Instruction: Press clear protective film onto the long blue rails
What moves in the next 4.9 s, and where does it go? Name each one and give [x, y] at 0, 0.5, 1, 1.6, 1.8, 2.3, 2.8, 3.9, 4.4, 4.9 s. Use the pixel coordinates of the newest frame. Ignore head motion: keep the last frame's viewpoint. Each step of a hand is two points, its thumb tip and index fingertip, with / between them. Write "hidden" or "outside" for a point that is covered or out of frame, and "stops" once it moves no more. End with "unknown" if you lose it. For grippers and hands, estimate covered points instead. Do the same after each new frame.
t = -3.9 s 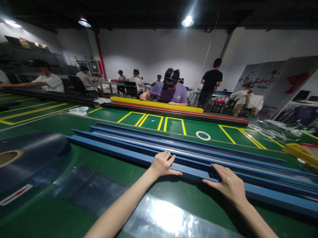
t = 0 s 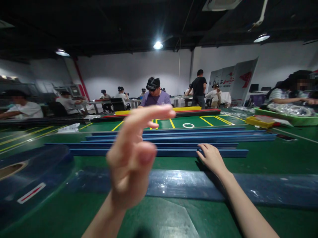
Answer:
long blue channel rail: [161, 151] [151, 151] [147, 153] [139, 154] [135, 153] [127, 152] [128, 152] [124, 153] stops
clear protective film strip: hidden hidden hidden hidden hidden hidden hidden [184, 164] [180, 157] [179, 151]
left hand: [140, 141]/[170, 110] [169, 158]/[171, 149] [168, 155]/[169, 150] [167, 156]/[169, 156] [165, 155]/[167, 156] [151, 153]/[153, 153] [160, 153]/[161, 151] [164, 155]/[164, 153] [167, 158]/[166, 156] [167, 159]/[170, 145]
right hand: [198, 151]/[198, 146] [202, 151]/[202, 152] [199, 153]/[200, 155] [204, 156]/[202, 154] [210, 157]/[211, 155] [208, 153]/[214, 153] [198, 152]/[201, 149] [189, 177]/[191, 172] [188, 161]/[189, 160] [191, 151]/[191, 152]

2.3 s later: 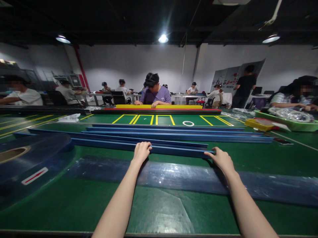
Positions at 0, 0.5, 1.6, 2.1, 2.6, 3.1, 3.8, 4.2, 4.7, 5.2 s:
clear protective film strip: hidden hidden [181, 160] [178, 152] [178, 147] [175, 146] stops
left hand: [150, 147]/[152, 148] [159, 148]/[160, 146] [163, 150]/[163, 148] [165, 153]/[165, 151] [165, 154]/[169, 141] [169, 155]/[169, 147] [166, 152]/[163, 145] [168, 154]/[169, 148] [162, 152]/[163, 145] [163, 152]/[165, 148]
right hand: [205, 151]/[211, 152] [196, 149]/[199, 147] [185, 172]/[188, 168] [186, 157]/[187, 156] [190, 148]/[189, 148] [185, 150]/[185, 141] [186, 152]/[186, 152] [181, 154]/[180, 149] [185, 152]/[185, 153] [188, 151]/[186, 151]

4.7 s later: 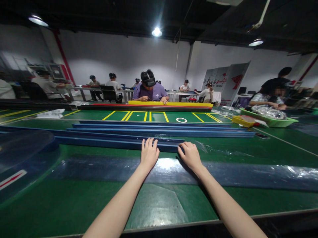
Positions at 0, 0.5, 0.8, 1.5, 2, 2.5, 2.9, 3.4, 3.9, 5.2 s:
left hand: [157, 148]/[158, 141] [157, 148]/[159, 144] [156, 148]/[157, 142] [156, 149]/[157, 143] [158, 151]/[163, 143] [158, 149]/[159, 142] [158, 152]/[165, 143] [157, 150]/[160, 144] [160, 152]/[164, 144] [160, 150]/[163, 143]

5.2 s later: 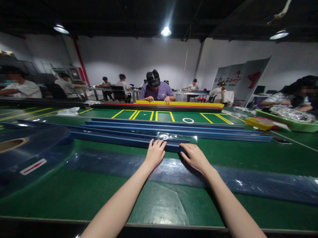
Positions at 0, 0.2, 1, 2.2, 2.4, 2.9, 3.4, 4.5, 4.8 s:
left hand: [163, 149]/[168, 143] [162, 149]/[165, 144] [172, 148]/[172, 143] [170, 146]/[169, 145] stops
right hand: [182, 152]/[178, 146] [193, 145]/[191, 143] [193, 145]/[190, 142] [194, 147]/[189, 146] [196, 148]/[188, 146] stops

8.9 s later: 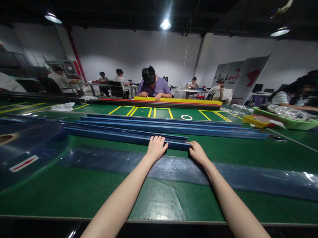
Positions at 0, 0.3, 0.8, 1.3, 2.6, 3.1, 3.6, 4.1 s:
right hand: [191, 148]/[185, 144] [191, 149]/[184, 144] [191, 149]/[184, 144] [191, 149]/[184, 144] [191, 149]/[184, 144] [192, 147]/[187, 144] [184, 138]/[180, 137] [169, 137]/[169, 137]

